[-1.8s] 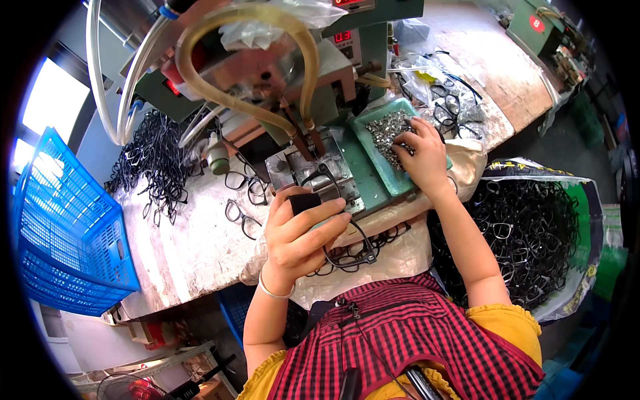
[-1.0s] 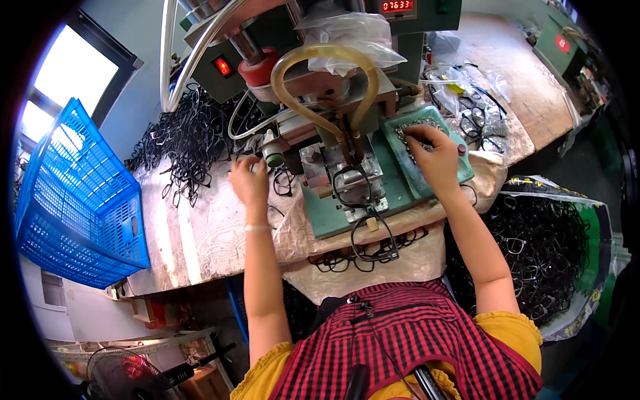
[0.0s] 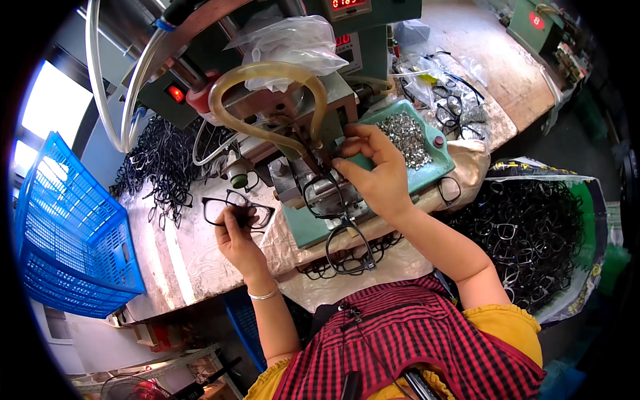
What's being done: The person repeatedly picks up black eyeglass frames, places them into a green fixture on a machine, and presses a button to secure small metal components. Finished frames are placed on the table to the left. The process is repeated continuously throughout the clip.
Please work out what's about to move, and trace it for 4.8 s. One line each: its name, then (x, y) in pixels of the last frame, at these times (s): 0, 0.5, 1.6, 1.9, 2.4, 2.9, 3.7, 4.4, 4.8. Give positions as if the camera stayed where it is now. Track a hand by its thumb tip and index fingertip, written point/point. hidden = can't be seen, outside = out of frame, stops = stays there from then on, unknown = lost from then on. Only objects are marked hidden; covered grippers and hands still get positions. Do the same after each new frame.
black eyeglass frame: (238, 212) (332, 238) (339, 221) (339, 221) (339, 221) hidden hidden hidden hidden
black eyeglass frame: hidden (245, 207) (245, 207) (241, 207) (233, 216) (265, 228) (310, 236) (338, 222) (338, 222)
black eyeglass frame: hidden (235, 243) (235, 243) (235, 243) (235, 243) (235, 243) (235, 243) (240, 242) (144, 178)
bunch of black eyeglass frames: (163, 172) (163, 172) (163, 172) (163, 172) (163, 172) (163, 172) (163, 172) (163, 172) (176, 165)
left hand: (225, 216)/(230, 209) (333, 241)/(332, 233) (225, 201)/(221, 186) (235, 211)/(232, 202) (224, 215)/(232, 204) (271, 227)/(266, 210) (318, 224)/(320, 213) (241, 234)/(241, 213) (147, 171)/(156, 171)
right hand: (338, 166)/(342, 133) (373, 159)/(365, 139) (389, 130)/(388, 123) (434, 157)/(434, 148) (337, 165)/(345, 134) (330, 180)/(336, 135) (364, 161)/(362, 124) (407, 140)/(410, 135) (427, 145)/(429, 140)

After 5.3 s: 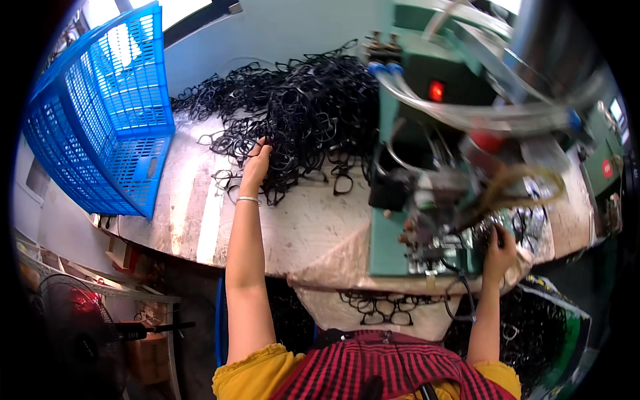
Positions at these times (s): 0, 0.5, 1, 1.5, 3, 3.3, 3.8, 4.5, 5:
black eyeglass frame: (256, 152) (303, 200) (449, 309) (451, 285) (441, 273) hidden hidden hidden hidden
bunch of black eyeglass frames: (275, 145) (316, 181) stops
black eyeglass frame: hidden hidden hidden hidden (324, 210) (332, 178) (326, 226) (420, 269) (428, 260)
left hand: (267, 146)/(265, 139) (298, 164)/(329, 172) (453, 263)/(451, 292) (457, 257)/(461, 289) (328, 209)/(335, 204) (413, 210)/(421, 197) (412, 249)/(416, 223) (443, 280)/(463, 274) (440, 289)/(455, 277)
right hand: (494, 231)/(496, 226) (462, 225)/(474, 204) (471, 237)/(478, 214) (488, 229)/(492, 226) (465, 226)/(485, 202) (460, 227)/(476, 195) (457, 228)/(473, 199) (486, 229)/(501, 199) (485, 232)/(490, 227)

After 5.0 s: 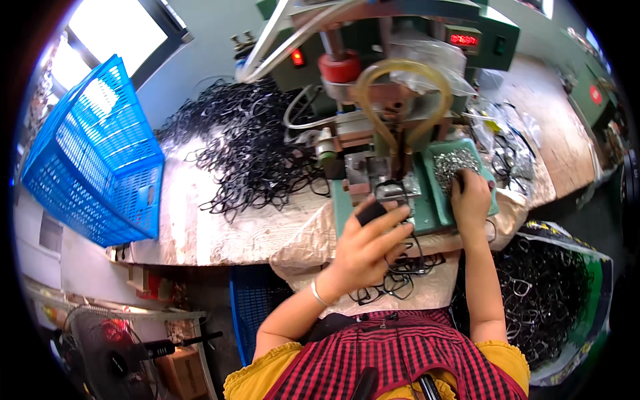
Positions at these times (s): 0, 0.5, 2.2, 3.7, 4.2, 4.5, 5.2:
black eyeglass frame: hidden hidden hidden (236, 202) (273, 171) (392, 220) (396, 229)
left hand: (398, 247)/(404, 230) (248, 186)/(246, 179) (401, 239)/(407, 228) (247, 184)/(253, 193) (298, 144)/(297, 167) (408, 242)/(386, 255) (333, 252)/(329, 247)
right hand: (457, 182)/(461, 175) (451, 174)/(454, 174) (453, 183)/(454, 174) (448, 178)/(447, 170) (399, 180)/(414, 146) (427, 185)/(427, 161) (442, 171)/(444, 169)

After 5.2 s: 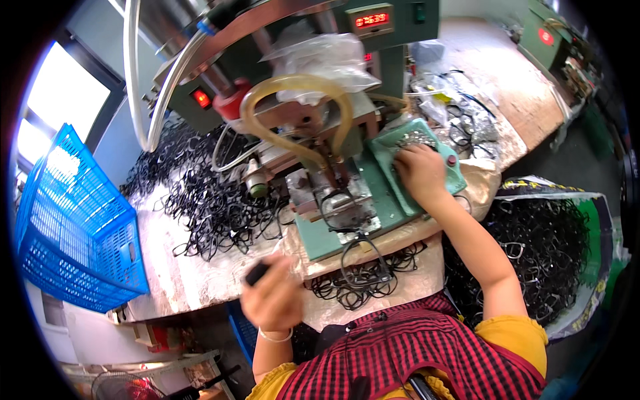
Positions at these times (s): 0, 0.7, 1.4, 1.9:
black eyeglass frame: hidden (240, 221) (225, 238) (357, 238)
left hand: (296, 274)/(290, 270) (246, 216)/(239, 201) (232, 227)/(229, 212) (353, 241)/(364, 229)
right hand: (399, 158)/(400, 156) (435, 176)/(435, 168) (348, 182)/(355, 150) (413, 166)/(415, 154)

